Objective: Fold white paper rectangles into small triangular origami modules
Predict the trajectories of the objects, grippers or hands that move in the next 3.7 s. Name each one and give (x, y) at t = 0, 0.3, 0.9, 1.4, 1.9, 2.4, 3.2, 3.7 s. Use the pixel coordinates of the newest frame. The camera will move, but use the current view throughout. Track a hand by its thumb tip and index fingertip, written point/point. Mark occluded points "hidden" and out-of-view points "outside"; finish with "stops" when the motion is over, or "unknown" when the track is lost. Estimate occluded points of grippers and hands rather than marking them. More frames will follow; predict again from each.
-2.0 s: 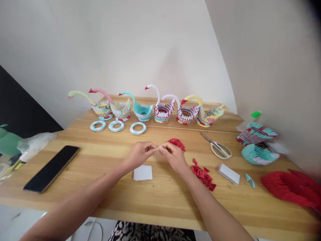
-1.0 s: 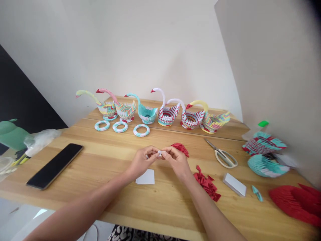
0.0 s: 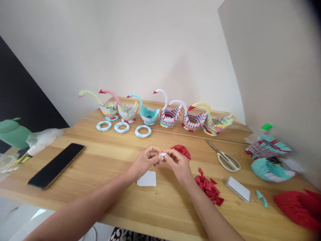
left hand: (164, 155)/(161, 154) (163, 157)/(163, 158) (162, 155)/(161, 159) (161, 156)/(162, 157) (161, 158)/(166, 156) (159, 156)/(161, 144) (159, 158)/(163, 146) (160, 159)/(167, 151)

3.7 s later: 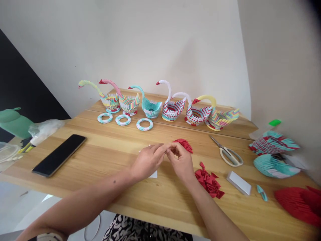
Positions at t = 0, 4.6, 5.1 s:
right hand: (166, 149)/(165, 149) (160, 157)/(156, 155) (159, 159)/(154, 158)

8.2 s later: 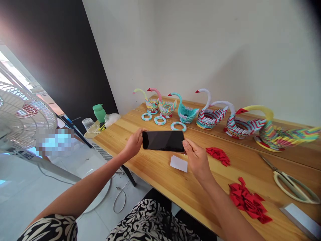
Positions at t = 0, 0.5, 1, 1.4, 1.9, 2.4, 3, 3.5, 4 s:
black smartphone: (163, 141) (165, 140) (164, 141) (159, 138) (159, 143) (155, 140) (187, 174) (176, 162) (156, 197)
left hand: (141, 134)/(148, 131) (142, 138)/(149, 130) (142, 138)/(149, 135) (139, 139)/(147, 134) (138, 147)/(146, 145) (139, 141)/(142, 135) (159, 186)/(160, 200) (155, 169)/(166, 163) (149, 210)/(154, 222)
right hand: (183, 142)/(178, 138) (185, 141)/(179, 136) (184, 138)/(178, 134) (176, 136)/(172, 133) (175, 134)/(171, 134) (172, 134)/(169, 134) (185, 138)/(184, 141) (197, 141)/(192, 140) (168, 167)/(162, 167)

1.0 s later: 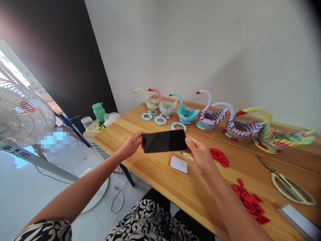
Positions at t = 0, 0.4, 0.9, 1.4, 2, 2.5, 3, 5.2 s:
black smartphone: (165, 141) (160, 138) (160, 143) (156, 140) (189, 174) (177, 162) (157, 197) (175, 196)
left hand: (142, 138)/(150, 135) (139, 139)/(148, 134) (139, 147)/(146, 145) (139, 140)/(142, 134) (162, 187)/(163, 201) (156, 170)/(168, 163) (150, 210)/(154, 223) (105, 137)/(104, 134)
right hand: (185, 139)/(179, 135) (177, 137)/(173, 133) (176, 134)/(171, 134) (173, 134)/(170, 134) (187, 139)/(185, 142) (198, 141)/(193, 141) (169, 167)/(162, 167) (195, 182)/(190, 177)

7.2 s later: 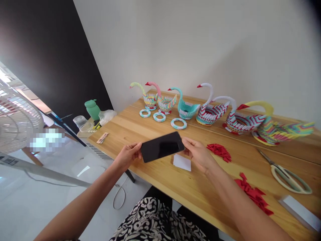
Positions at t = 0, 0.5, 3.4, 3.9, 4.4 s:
black smartphone: (162, 147) (130, 129) stops
left hand: (142, 143)/(142, 151) (119, 130)/(118, 136) (134, 113)/(133, 112) (127, 124)/(125, 121) (132, 135)/(128, 124)
right hand: (181, 139)/(176, 137) (203, 149)/(195, 145) unknown

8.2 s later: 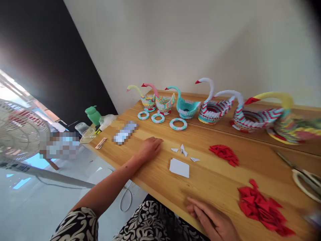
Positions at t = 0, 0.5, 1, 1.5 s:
left hand: (158, 144)/(162, 142) (151, 176)/(158, 172) unknown

